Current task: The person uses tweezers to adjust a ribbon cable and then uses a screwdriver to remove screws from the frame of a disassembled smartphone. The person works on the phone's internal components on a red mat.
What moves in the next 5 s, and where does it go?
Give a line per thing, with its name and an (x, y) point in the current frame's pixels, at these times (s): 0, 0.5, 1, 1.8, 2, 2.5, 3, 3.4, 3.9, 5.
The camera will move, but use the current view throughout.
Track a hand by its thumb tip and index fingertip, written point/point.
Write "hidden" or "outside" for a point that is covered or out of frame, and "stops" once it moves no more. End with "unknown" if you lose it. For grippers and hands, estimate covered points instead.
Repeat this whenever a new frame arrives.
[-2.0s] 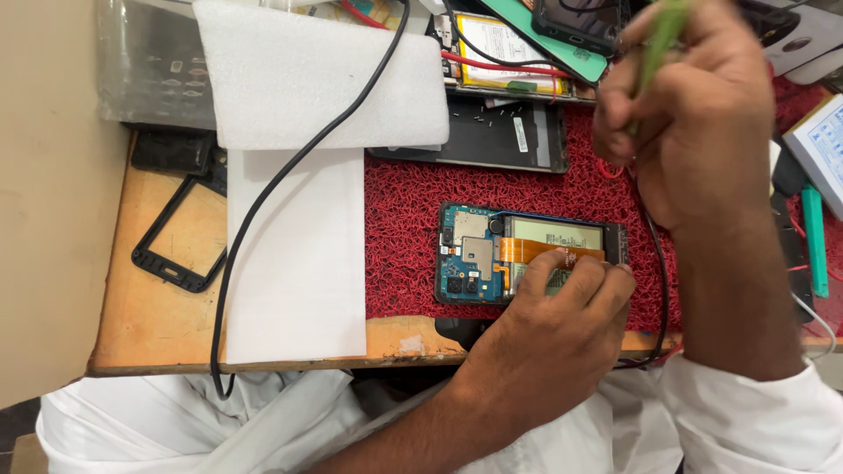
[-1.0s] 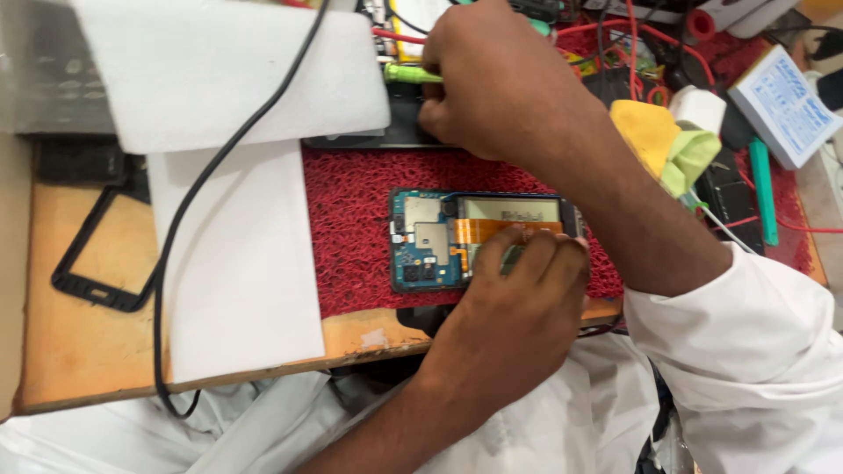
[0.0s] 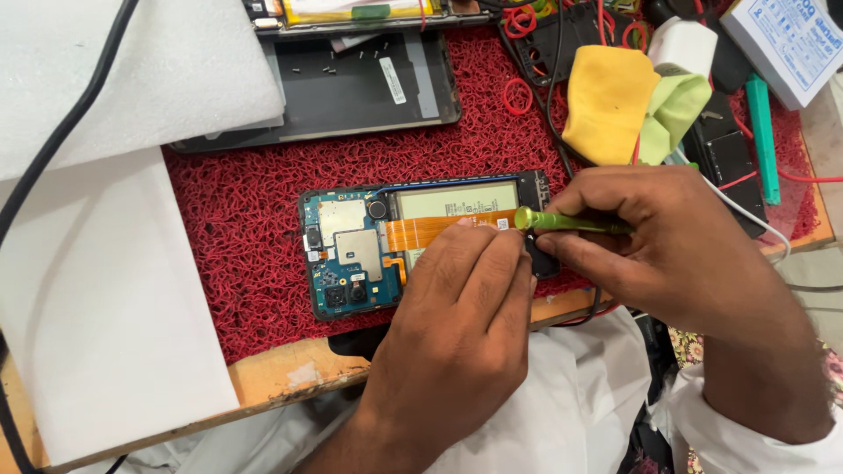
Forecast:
green precision screwdriver: (573, 222) (744, 216) (700, 173) (680, 164) (685, 157) (673, 156) (666, 153) (667, 155) (673, 199) (635, 299)
left hand: (528, 284)/(518, 253) (524, 299)/(525, 239) (530, 283)/(535, 233) (532, 275)/(532, 235) (532, 276)/(532, 235) (532, 277)/(532, 236) (532, 276)/(532, 236) (530, 281)/(531, 236) (527, 291)/(530, 243) (446, 337)/(446, 304)
right hand: (555, 247)/(552, 226) (813, 189)/(771, 188) (641, 207)/(635, 182) (621, 203)/(611, 176) (625, 192)/(614, 173) (618, 191)/(614, 170) (613, 192)/(608, 176) (600, 194)/(663, 106) (598, 216)/(680, 171) (596, 305)/(664, 283)

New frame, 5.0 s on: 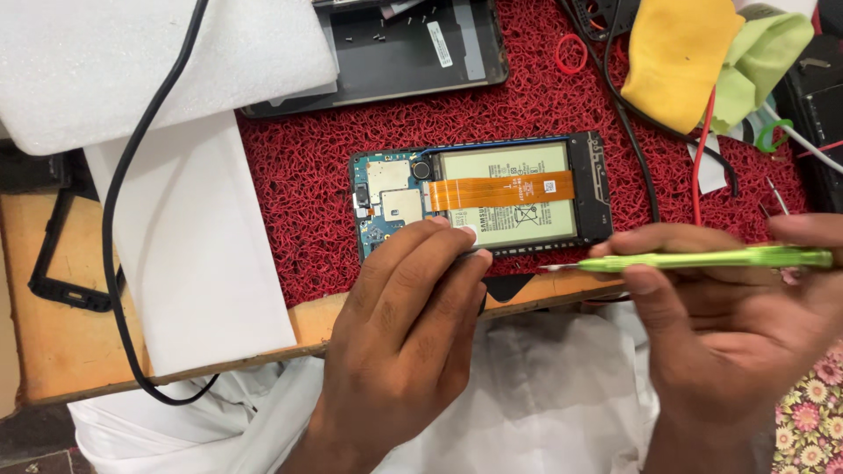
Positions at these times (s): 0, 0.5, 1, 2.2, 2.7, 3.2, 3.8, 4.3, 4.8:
green precision screwdriver: (692, 259) (765, 273) outside (631, 199) (652, 189) (635, 215) (617, 211) (622, 189) (609, 193)
left hand: (481, 287)/(480, 252) (525, 281)/(512, 262) (581, 308)/(578, 293) (536, 266)/(540, 225) (540, 250)/(536, 219) stops
right hand: (646, 266)/(727, 242) (725, 278)/(790, 245) (786, 308)/outside (594, 203)/(588, 175) (604, 206)/(604, 176) (607, 226)/(604, 197) (591, 219)/(602, 199) (592, 205)/(596, 192) (588, 198)/(591, 185)

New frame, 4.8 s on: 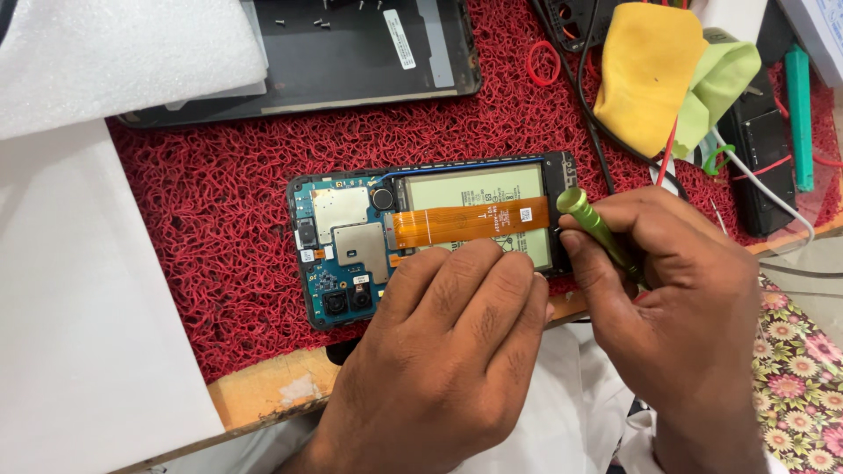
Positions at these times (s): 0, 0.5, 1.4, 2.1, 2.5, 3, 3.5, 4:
green precision screwdriver: (597, 230) (591, 247) (606, 248) (606, 251) (607, 252) (614, 248) (628, 240) (622, 259)
left hand: (539, 315)/(533, 277) (551, 309)/(534, 266) (545, 286)/(556, 223) (533, 306)/(552, 226) (535, 306)/(551, 226) (540, 299)/(560, 227) (535, 301)/(561, 229) (562, 313)/(557, 238)
right hand: (574, 234)/(578, 220) (566, 241)/(582, 227) (585, 250)/(593, 231) (579, 251)/(587, 232) (579, 250)/(587, 237) (583, 245)/(588, 235) (594, 241)/(595, 223) (592, 257)/(605, 237)

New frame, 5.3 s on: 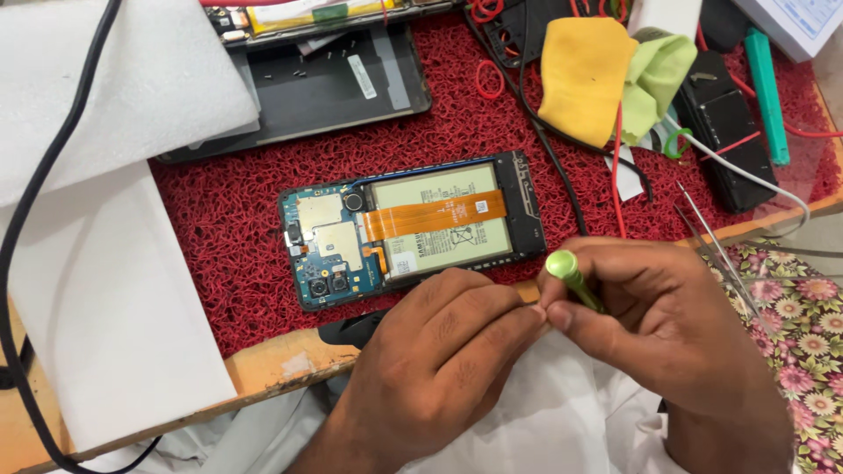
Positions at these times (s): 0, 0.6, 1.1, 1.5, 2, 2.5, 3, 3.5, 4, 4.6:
green precision screwdriver: (577, 283) (519, 218) (523, 181) (523, 176) (531, 179) (540, 183) (699, 151) (673, 168) (681, 181) (702, 192)
left hand: (530, 324)/(532, 306) (483, 283)/(475, 234) (494, 278)/(474, 234) (502, 285)/(483, 225) (502, 282)/(489, 228) (504, 291)/(485, 232) (505, 286)/(497, 223) (519, 279)/(521, 218) (524, 275)/(520, 215) (536, 264)/(527, 203)
right hand: (556, 317)/(545, 299) (533, 234)/(516, 205) (520, 221)/(541, 199) (515, 219)/(542, 200) (523, 219)/(541, 206) (528, 224)/(535, 210) (729, 133)/(678, 151) (655, 172)/(717, 101) (620, 190)/(635, 172) (672, 199)/(661, 203)

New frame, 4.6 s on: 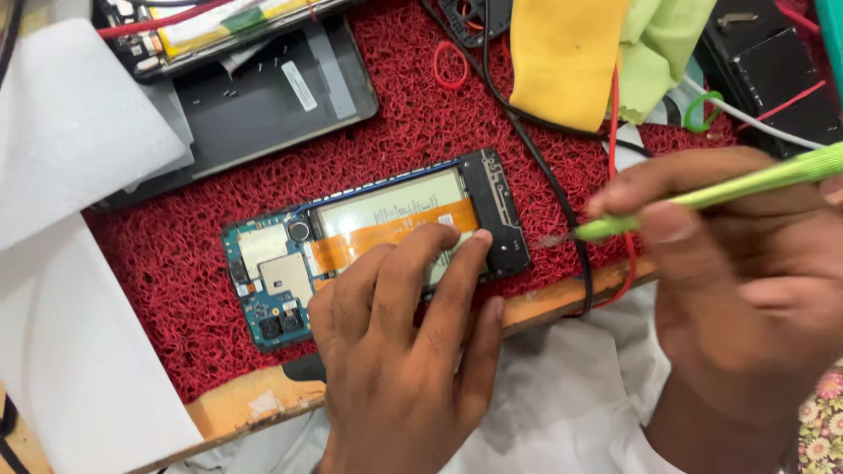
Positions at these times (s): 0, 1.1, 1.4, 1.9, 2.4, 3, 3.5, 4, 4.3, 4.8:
green precision screwdriver: (711, 196) (669, 402) (587, 215) (538, 132) (535, 111) (526, 110) (515, 145) (522, 143) (517, 152) (778, 43)
left hand: (501, 295)/(479, 225) (529, 379)/(559, 376) (502, 344)/(520, 297) (489, 266)/(441, 184) (490, 255)/(439, 180) (487, 257)/(436, 179) (480, 259)/(432, 182) (482, 252)/(444, 180) (483, 248)/(458, 169) (495, 243)/(464, 170)
right hand: (668, 207)/(656, 211) (573, 379)/(586, 367) (552, 248)/(557, 244) (512, 167)/(507, 157) (499, 157)/(515, 161) (498, 161)/(510, 159) (499, 169)/(507, 155) (507, 165)/(504, 145) (515, 166)/(510, 144) outside/(697, 45)

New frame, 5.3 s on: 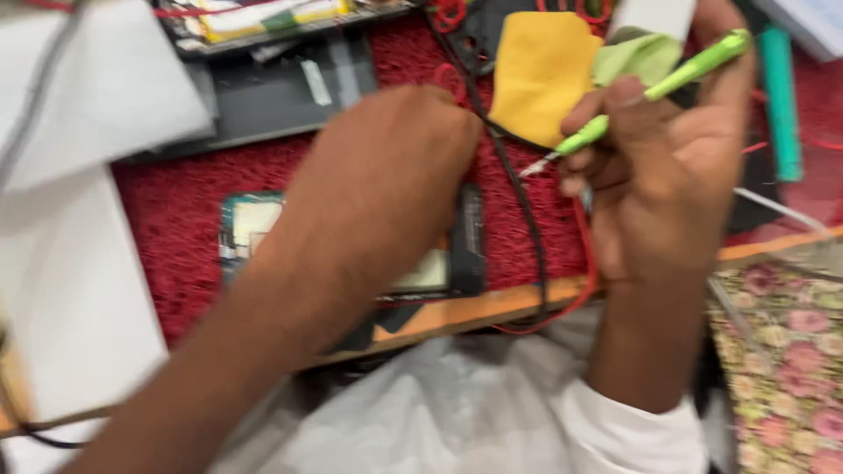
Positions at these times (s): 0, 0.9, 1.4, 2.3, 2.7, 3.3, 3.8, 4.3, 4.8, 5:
green precision screwdriver: (645, 97) (714, 79) (619, 160) (478, 168) (476, 166) (477, 172) (529, 123) (525, 155) (480, 170) (465, 173)
opened smartphone with orange ribbon cable: (353, 244) (353, 244) (353, 244) (353, 244) (353, 244) (353, 244) (353, 244) (337, 266) (324, 267) (320, 272)
left hand: (430, 177)/(443, 162) (492, 139)/(491, 132) (512, 168)/(516, 163) (409, 218)/(409, 180) (415, 219)/(431, 171) (416, 218)/(426, 173) (417, 200)/(415, 189) (402, 220)/(422, 219) (427, 304)/(399, 237) (452, 361)/(415, 257)
right hand: (625, 85)/(693, 22) (653, 104)/(631, 106) (535, 163)/(549, 147) (477, 196)/(483, 172) (477, 192)/(483, 170) (480, 196)/(478, 175) (504, 163)/(504, 145) (491, 182)/(492, 165) (462, 193)/(469, 169) (465, 197)/(458, 171)

